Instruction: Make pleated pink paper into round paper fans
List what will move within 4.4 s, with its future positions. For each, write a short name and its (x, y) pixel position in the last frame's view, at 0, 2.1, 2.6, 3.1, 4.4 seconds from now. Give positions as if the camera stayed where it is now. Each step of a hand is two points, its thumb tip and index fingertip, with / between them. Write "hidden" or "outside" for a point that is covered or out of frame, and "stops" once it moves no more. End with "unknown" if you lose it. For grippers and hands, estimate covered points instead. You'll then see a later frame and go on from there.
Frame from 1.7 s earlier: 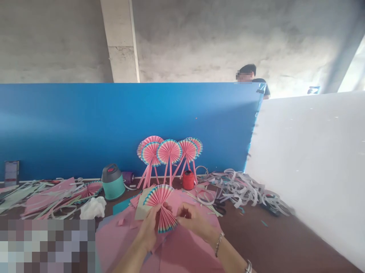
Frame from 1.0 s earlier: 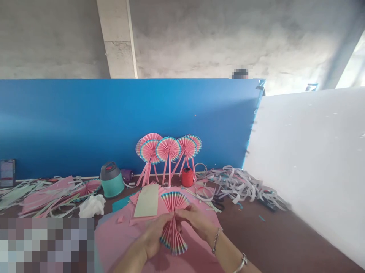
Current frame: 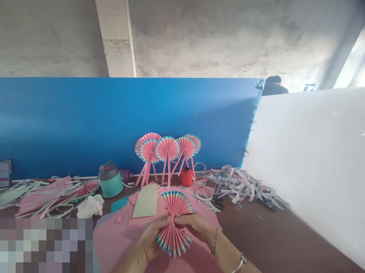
pleated pink paper fan with blue edge: (173, 219) (169, 209) (165, 209) (161, 210) (160, 212)
thin red thread: hidden (193, 171) (191, 161) (185, 164) (165, 206)
left hand: (173, 217)/(177, 217) (171, 215)/(169, 211) unknown
right hand: (175, 222)/(174, 220) (193, 166)/(193, 165) (192, 157)/(193, 158) (185, 159)/(185, 159) (170, 216)/(164, 216)

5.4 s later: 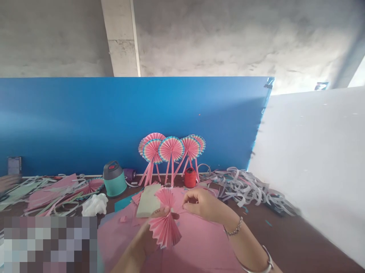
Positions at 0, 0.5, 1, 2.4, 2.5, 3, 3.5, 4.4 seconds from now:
pleated pink paper fan with blue edge: (168, 215) (170, 216) (179, 230) (169, 218) (169, 217) (172, 221) (195, 240) (162, 206)
thin red thread: (179, 208) (182, 206) (181, 217) (176, 207) (178, 207) (182, 215) (187, 214) (177, 212)
right hand: (186, 208)/(186, 211) (190, 205)/(190, 210) (186, 210)/(184, 217) (181, 201)/(181, 208) (184, 202)/(184, 208) (194, 216)/(193, 223) (187, 203)/(188, 206) (190, 212)/(190, 221)

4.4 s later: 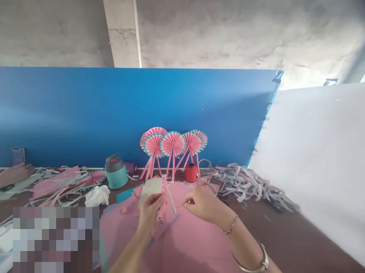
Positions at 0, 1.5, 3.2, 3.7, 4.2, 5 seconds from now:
pleated pink paper fan with blue edge: (163, 200) hidden (166, 194) (168, 193) (188, 220) (170, 201)
thin red thread: (177, 206) (176, 201) hidden (172, 204) (179, 204) (171, 197)
right hand: (190, 207)/(190, 215) (185, 204)/(184, 208) unknown

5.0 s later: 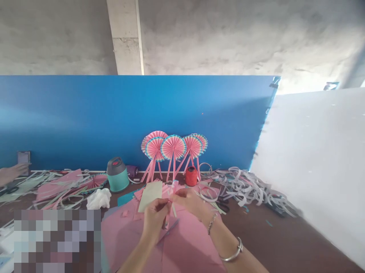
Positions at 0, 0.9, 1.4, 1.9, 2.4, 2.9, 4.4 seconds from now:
pleated pink paper fan with blue edge: (170, 203) (172, 204) (167, 198) (173, 208) (158, 193) (181, 213) (185, 214)
thin red thread: (172, 199) (175, 198) (176, 198) (174, 199) (172, 200) (177, 200) (179, 200)
left hand: (172, 202)/(171, 203) (175, 203)/(171, 205) (168, 199)/(163, 194) (176, 209)/(170, 200) (159, 194)/(153, 192) (172, 209)/(176, 211) (172, 215)/(179, 207)

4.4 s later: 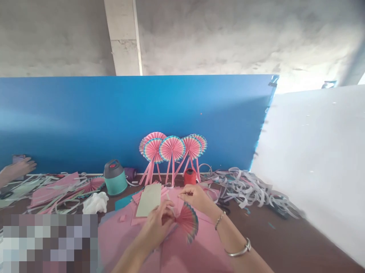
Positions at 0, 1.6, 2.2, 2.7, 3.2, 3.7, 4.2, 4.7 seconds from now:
pleated pink paper fan with blue edge: (184, 218) (189, 229) (162, 207) (179, 218) (190, 225) (179, 233) (179, 240) (180, 243)
thin red thread: (178, 203) (179, 210) (171, 207) (178, 211) (186, 215) (179, 217) hidden hidden
left hand: (171, 219)/(178, 211) (178, 225)/(180, 201) (166, 207)/(168, 205) (176, 215)/(178, 213) (180, 225)/(193, 224) (179, 218)/(183, 214) (182, 234)/(190, 213) (182, 234)/(192, 213)
right hand: (179, 197)/(178, 201) (180, 202)/(181, 207) (174, 202)/(176, 209) (182, 214)/(184, 212) (187, 212)/(186, 213) (179, 220)/(183, 223) (180, 223)/(180, 226) (177, 224)/(174, 224)

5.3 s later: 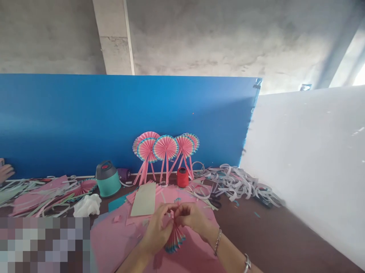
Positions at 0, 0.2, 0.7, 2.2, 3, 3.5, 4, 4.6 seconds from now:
pleated pink paper fan with blue edge: (175, 229) (175, 230) (177, 223) (176, 218) (170, 220) (170, 226) (176, 229) (178, 224)
left hand: (172, 220)/(179, 209) (170, 221)/(178, 210) (174, 210)/(177, 213) (170, 211)/(164, 212) (169, 212)/(167, 219) (173, 216)/(173, 217) (179, 218)/(173, 222) (174, 218)/(171, 219)
right hand: (176, 221)/(177, 220) (178, 221)/(176, 220) (182, 216)/(181, 220) (177, 208)/(177, 211) (173, 212)/(174, 219) (172, 213)/(170, 221) (175, 210)/(175, 220) (176, 208)/(176, 216)

